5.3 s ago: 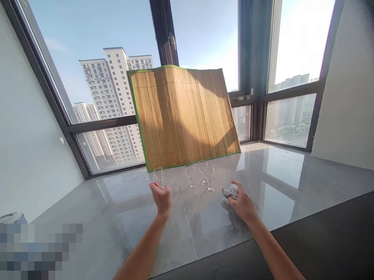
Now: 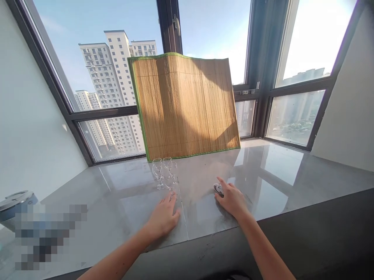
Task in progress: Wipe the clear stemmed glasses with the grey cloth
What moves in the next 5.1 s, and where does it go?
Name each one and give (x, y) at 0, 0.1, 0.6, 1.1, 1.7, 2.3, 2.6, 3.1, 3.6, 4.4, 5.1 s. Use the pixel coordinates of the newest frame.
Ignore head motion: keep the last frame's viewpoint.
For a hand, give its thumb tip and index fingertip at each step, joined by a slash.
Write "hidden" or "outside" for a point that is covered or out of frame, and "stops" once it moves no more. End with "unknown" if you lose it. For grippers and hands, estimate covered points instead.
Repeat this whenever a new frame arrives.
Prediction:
grey cloth: (219, 189) (218, 187) (220, 188) (218, 190) (219, 190) (211, 186) (223, 183) (223, 183) (211, 192) (216, 187) (216, 188)
clear stemmed glass: (169, 177) (168, 177) (164, 179) (162, 179) (196, 174) (204, 185) (205, 180) (207, 184) (193, 174) (195, 173) (197, 166)
left hand: (178, 209)/(177, 193) (172, 207)/(171, 191) (165, 212)/(166, 196) (164, 191)/(160, 186) (197, 181)/(198, 184) (199, 190)/(199, 191) (198, 187)/(199, 184) (199, 188)/(199, 189) (200, 182)/(202, 185) (198, 188)/(198, 185) (178, 177)/(170, 171)
right hand: (219, 192)/(219, 177) (217, 188)/(218, 177) (223, 187)/(229, 178) (222, 190)/(220, 176) (223, 190)/(219, 175) (217, 187)/(210, 175) (227, 184)/(223, 170) (222, 181)/(224, 169) (209, 196)/(206, 179) (214, 186)/(217, 174) (214, 187)/(216, 174)

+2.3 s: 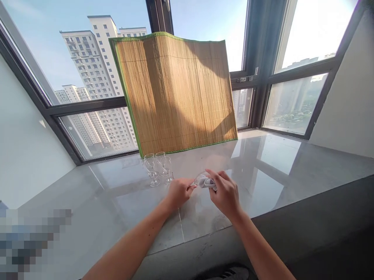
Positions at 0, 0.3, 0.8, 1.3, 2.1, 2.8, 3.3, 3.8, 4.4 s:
grey cloth: (207, 182) (221, 178) (221, 177) (207, 188) (213, 182) (213, 183) stops
clear stemmed glass: (167, 167) (167, 167) (167, 167) (167, 167) (167, 167) (167, 167) (169, 166) (196, 180) (200, 184)
clear stemmed glass: (200, 181) (201, 176) (202, 181) (185, 170) (189, 169) (189, 161) stops
left hand: (194, 187)/(195, 187) (193, 183)/(195, 180) (194, 184)/(195, 185) (195, 178)/(197, 181) (194, 184)/(193, 181) (171, 174)/(161, 167) (173, 174)/(171, 170) (193, 186)/(193, 174) (193, 188)/(199, 180)
right hand: (214, 183)/(206, 170) (224, 178)/(220, 164) (219, 176)/(221, 162) (206, 192)/(202, 174) (210, 181)/(213, 168) (211, 182)/(213, 169) (211, 183)/(212, 169) (207, 185)/(210, 167) (212, 187)/(210, 169)

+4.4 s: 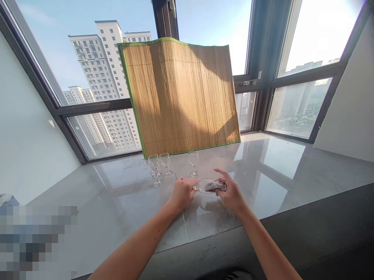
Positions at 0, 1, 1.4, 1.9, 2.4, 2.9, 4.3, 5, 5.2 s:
grey cloth: (214, 186) (221, 180) (221, 179) (221, 180) (220, 179) (220, 180) (218, 183) (214, 186) (219, 182)
clear stemmed glass: (155, 172) (155, 172) (155, 172) (155, 172) (155, 172) (155, 172) (185, 171) (201, 184) (205, 184)
clear stemmed glass: (203, 186) (193, 176) (194, 168) (193, 164) (193, 164) stops
left hand: (196, 189)/(202, 181) (200, 182)/(197, 186) (197, 182)/(198, 178) (203, 192)/(202, 178) (202, 192)/(202, 178) (200, 190)/(201, 180) (193, 176)/(189, 173) (199, 186)/(200, 175) (200, 189)/(204, 180)
right hand: (216, 188)/(213, 171) (218, 178)/(223, 168) (217, 178)/(222, 169) (217, 178)/(222, 170) (217, 179)/(221, 170) (217, 179)/(221, 170) (215, 181)/(218, 172) (212, 186)/(218, 169) (220, 181)/(227, 168)

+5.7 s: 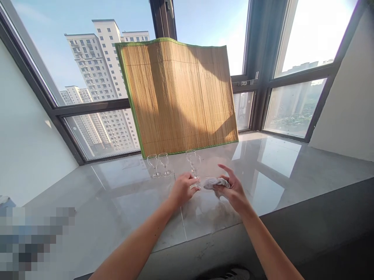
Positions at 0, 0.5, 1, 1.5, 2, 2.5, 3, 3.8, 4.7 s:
grey cloth: (215, 184) (225, 177) (225, 178) (225, 178) (225, 178) (224, 179) (199, 201) (209, 197) (225, 178)
clear stemmed glass: (200, 184) (196, 181) (196, 179) (197, 177) (198, 174) stops
clear stemmed glass: (164, 163) (164, 163) (164, 163) (164, 163) (163, 163) (167, 165) (194, 189) (195, 186) (179, 167)
left hand: (200, 189)/(202, 184) (201, 184)/(200, 185) (199, 184)/(199, 183) (197, 185)/(201, 187) (164, 171)/(164, 170) (172, 170)/(172, 169) (194, 185)/(197, 183) (189, 179)/(193, 177) (186, 173)/(187, 177)
right hand: (214, 183)/(217, 166) (225, 174)/(236, 166) (225, 173)/(236, 166) (225, 174)/(236, 166) (224, 174)/(236, 166) (223, 175)/(233, 167) (209, 200)/(195, 189) (210, 196)/(209, 182) (223, 177)/(228, 165)

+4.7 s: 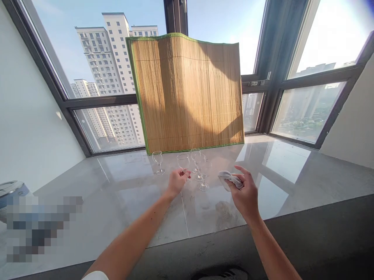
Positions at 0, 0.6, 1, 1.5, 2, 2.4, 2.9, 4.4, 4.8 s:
grey cloth: (230, 180) (223, 186) (216, 188) (203, 197) (176, 184) (189, 172) (187, 179) (200, 190) (195, 190)
clear stemmed glass: (158, 161) (158, 161) (158, 161) (157, 160) (172, 182) (182, 179) (177, 169) (185, 182) (170, 170)
left hand: (191, 172)/(191, 175) (185, 173)/(183, 167) (157, 166)/(150, 163) (161, 167)/(161, 167) (174, 180)/(177, 177) (179, 185)/(178, 188) (177, 176)/(179, 180) (182, 178)/(185, 180) (181, 177)/(182, 183)
right hand: (228, 179)/(234, 167) (224, 182)/(232, 173) (219, 191)/(218, 176) (209, 201)/(200, 188) (188, 191)/(171, 176) (197, 177)/(186, 160) (187, 182)/(186, 162) (198, 193)/(197, 176) (192, 194)/(194, 177)

